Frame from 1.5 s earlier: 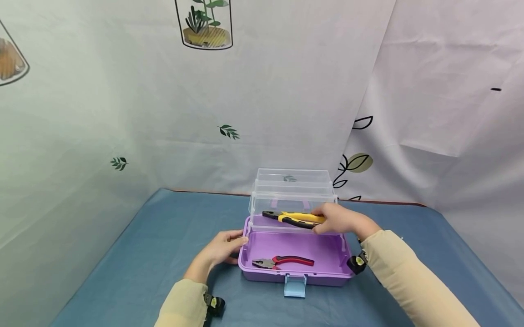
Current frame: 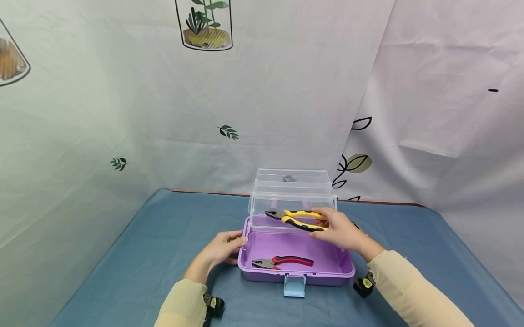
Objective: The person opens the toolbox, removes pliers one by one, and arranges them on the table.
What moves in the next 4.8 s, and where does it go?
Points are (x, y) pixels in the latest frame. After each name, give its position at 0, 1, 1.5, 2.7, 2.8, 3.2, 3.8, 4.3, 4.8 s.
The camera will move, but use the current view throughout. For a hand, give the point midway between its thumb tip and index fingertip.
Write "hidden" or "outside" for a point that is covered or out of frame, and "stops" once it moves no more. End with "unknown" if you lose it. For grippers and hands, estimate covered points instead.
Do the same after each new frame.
yellow and black pliers: (296, 218) (302, 218) (305, 218) (320, 218) (322, 219) (330, 220) (343, 219) (350, 218) (359, 220)
right hand: (307, 224) (315, 226) (318, 227) (333, 230) (335, 231) (342, 232) (355, 230) (362, 231) (371, 234)

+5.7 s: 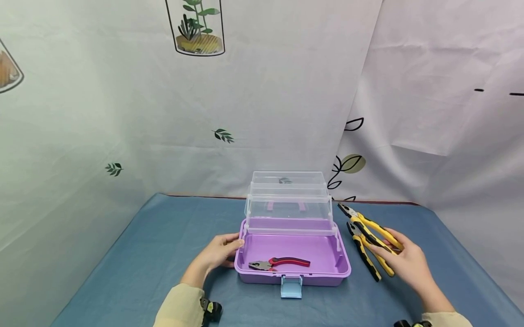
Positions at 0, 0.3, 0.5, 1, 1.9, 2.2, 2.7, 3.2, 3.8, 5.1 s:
yellow and black pliers: (366, 224) (370, 227) (374, 227) (380, 230) (385, 235) (385, 236) stops
right hand: (378, 239) (383, 242) (386, 243) (392, 245) (398, 249) (398, 249) (397, 247) (397, 246) (397, 249) (393, 253)

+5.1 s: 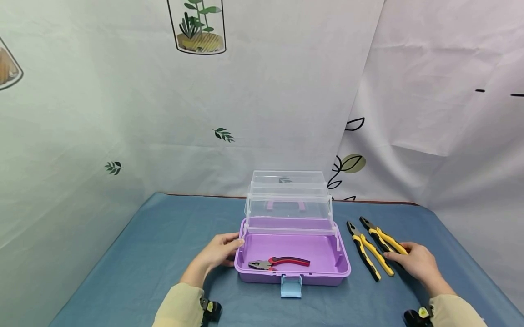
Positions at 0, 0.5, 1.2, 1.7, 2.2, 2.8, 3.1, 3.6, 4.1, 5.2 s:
right hand: (393, 253) (391, 254) (388, 257) (388, 257) (388, 256) (377, 246) (366, 244) (353, 242) (340, 240) (316, 250)

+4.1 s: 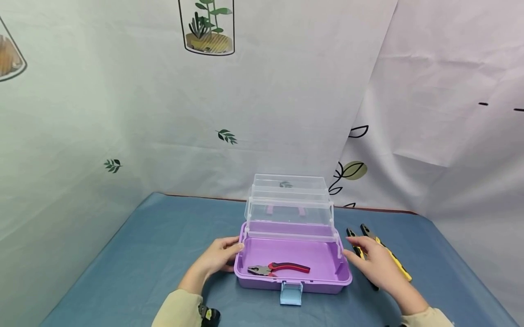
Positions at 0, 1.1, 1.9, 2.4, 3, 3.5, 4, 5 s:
right hand: (342, 247) (317, 256) (305, 263) (299, 265) (297, 272) (299, 277) (299, 275) (290, 275)

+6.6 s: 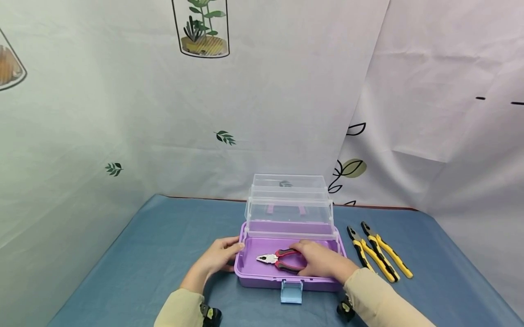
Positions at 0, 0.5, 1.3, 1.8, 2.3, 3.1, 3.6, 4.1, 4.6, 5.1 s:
red and black pliers: (283, 260) (286, 257) (290, 251) (295, 251) (304, 249) (323, 243) (335, 244) (349, 244) (363, 242) (373, 241)
right hand: (290, 265) (295, 261) (298, 260) (303, 260) (313, 259) (332, 255) (343, 255) (355, 255) (369, 253) (380, 254)

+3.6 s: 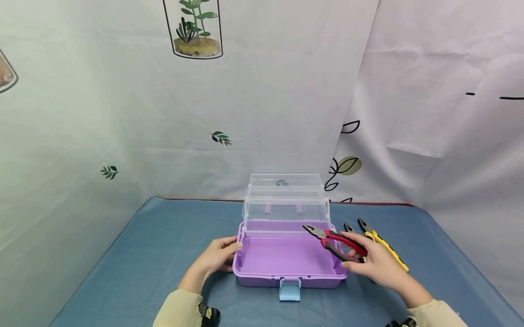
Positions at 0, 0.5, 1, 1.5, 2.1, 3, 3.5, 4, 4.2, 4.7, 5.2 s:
red and black pliers: (332, 241) (345, 240) (359, 238) (369, 237) (382, 236) (393, 234) (398, 235) (396, 238) (397, 240) (397, 241) hidden
right hand: (340, 252) (352, 252) (365, 250) (377, 250) (388, 248) (401, 245) (404, 245) (407, 247) (409, 247) (404, 248) unknown

